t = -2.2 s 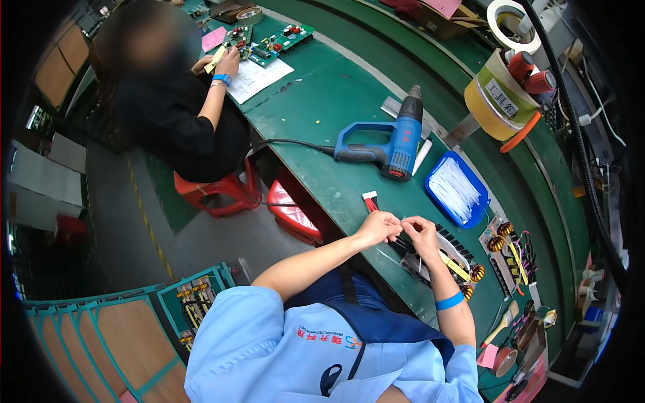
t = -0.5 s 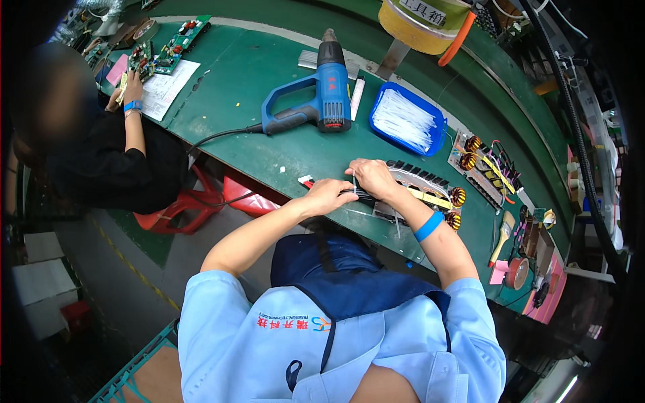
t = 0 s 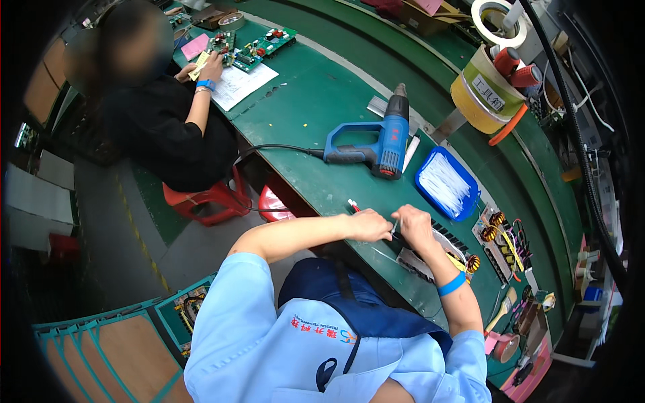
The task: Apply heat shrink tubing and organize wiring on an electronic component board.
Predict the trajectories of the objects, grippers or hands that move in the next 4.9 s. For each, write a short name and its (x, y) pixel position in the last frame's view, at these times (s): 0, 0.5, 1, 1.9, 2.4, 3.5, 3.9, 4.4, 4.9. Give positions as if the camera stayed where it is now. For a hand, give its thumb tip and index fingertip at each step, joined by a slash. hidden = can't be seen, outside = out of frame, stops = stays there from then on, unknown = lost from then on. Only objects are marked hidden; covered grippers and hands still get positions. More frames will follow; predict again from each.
white zip tie: hidden hidden hidden hidden (476, 226) (443, 239) (429, 262) (435, 252) (436, 251)
left hand: (390, 239)/(383, 232) (388, 241)/(376, 235) (377, 235)/(370, 234) (365, 259)/(369, 250) (416, 265)/(414, 265) (420, 264)/(413, 262) (431, 281)/(426, 282) (434, 256)/(434, 258) (433, 255)/(432, 259)
right hand: (395, 219)/(399, 220) (396, 207)/(391, 213) (380, 213)/(375, 218) (429, 177)/(429, 177) (490, 208)/(484, 204) (443, 235)/(436, 243) (433, 256)/(433, 253) (439, 245)/(436, 245) (439, 251)/(438, 247)

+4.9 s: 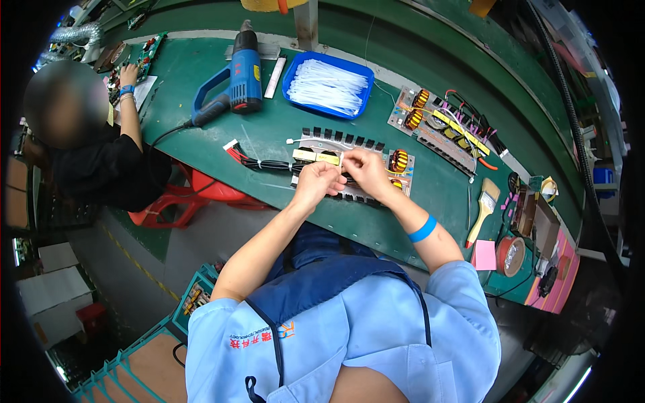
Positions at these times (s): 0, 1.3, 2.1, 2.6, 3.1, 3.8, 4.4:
left hand: (337, 169)/(341, 174) (340, 181)/(338, 173) (340, 177)/(339, 156) (341, 178)/(335, 158) (348, 183)/(343, 154) (315, 197)/(315, 183) (292, 177)/(298, 142)
right hand: (345, 161)/(344, 157) (346, 141)/(340, 149) (328, 142)/(325, 151) (313, 170)/(312, 175) (465, 209)/(475, 205) (351, 144)/(348, 132) (350, 192)/(350, 161)

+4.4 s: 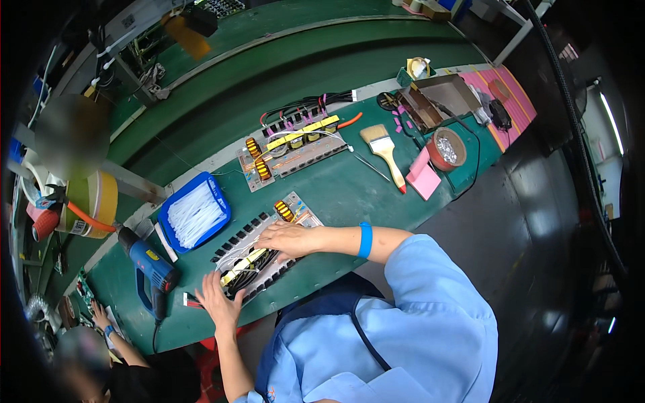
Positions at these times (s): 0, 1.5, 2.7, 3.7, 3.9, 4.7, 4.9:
orange-handled cutting pliers: (349, 122) (395, 97) (275, 245) (239, 276) (237, 282) (218, 294) (221, 300)
left hand: (240, 294)/(217, 273) (307, 136)/(310, 127) (245, 263)/(246, 259) (216, 292)/(221, 289) (215, 288)/(220, 287) (196, 295)/(205, 295) (200, 292)/(206, 295)
right hand: (280, 264)/(258, 247) (415, 111)/(412, 111) (294, 228)/(271, 226) (255, 253)/(236, 252) (252, 260)/(240, 257) (237, 274)/(225, 269) (235, 283)/(232, 278)

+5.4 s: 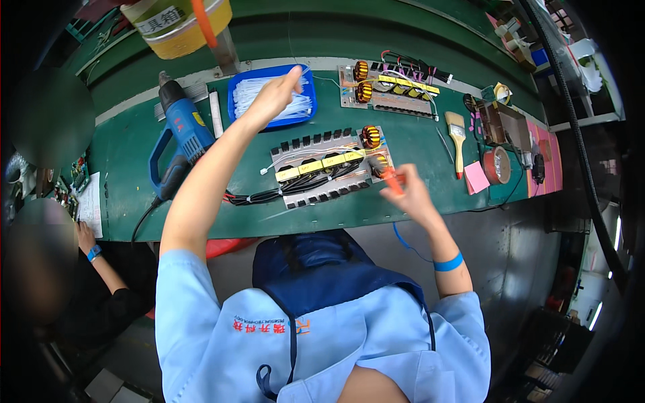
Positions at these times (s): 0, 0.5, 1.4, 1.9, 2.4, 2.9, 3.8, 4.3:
orange-handled cutting pliers: (389, 176) (430, 175) (436, 153) stops
left hand: (298, 71)/(296, 93) (327, 27)/(324, 40) (274, 155)/(273, 149) (293, 200)/(291, 173) (292, 210)/(293, 204) (296, 212)/(291, 199) (315, 198)/(317, 188) (293, 197)/(305, 154)
right hand: (385, 191)/(398, 175) (426, 191)/(437, 180) (388, 160)/(373, 143) (390, 163)/(374, 150) (329, 209)/(325, 195) (324, 204)/(320, 197) (405, 144)/(402, 138) (397, 143)/(394, 138)

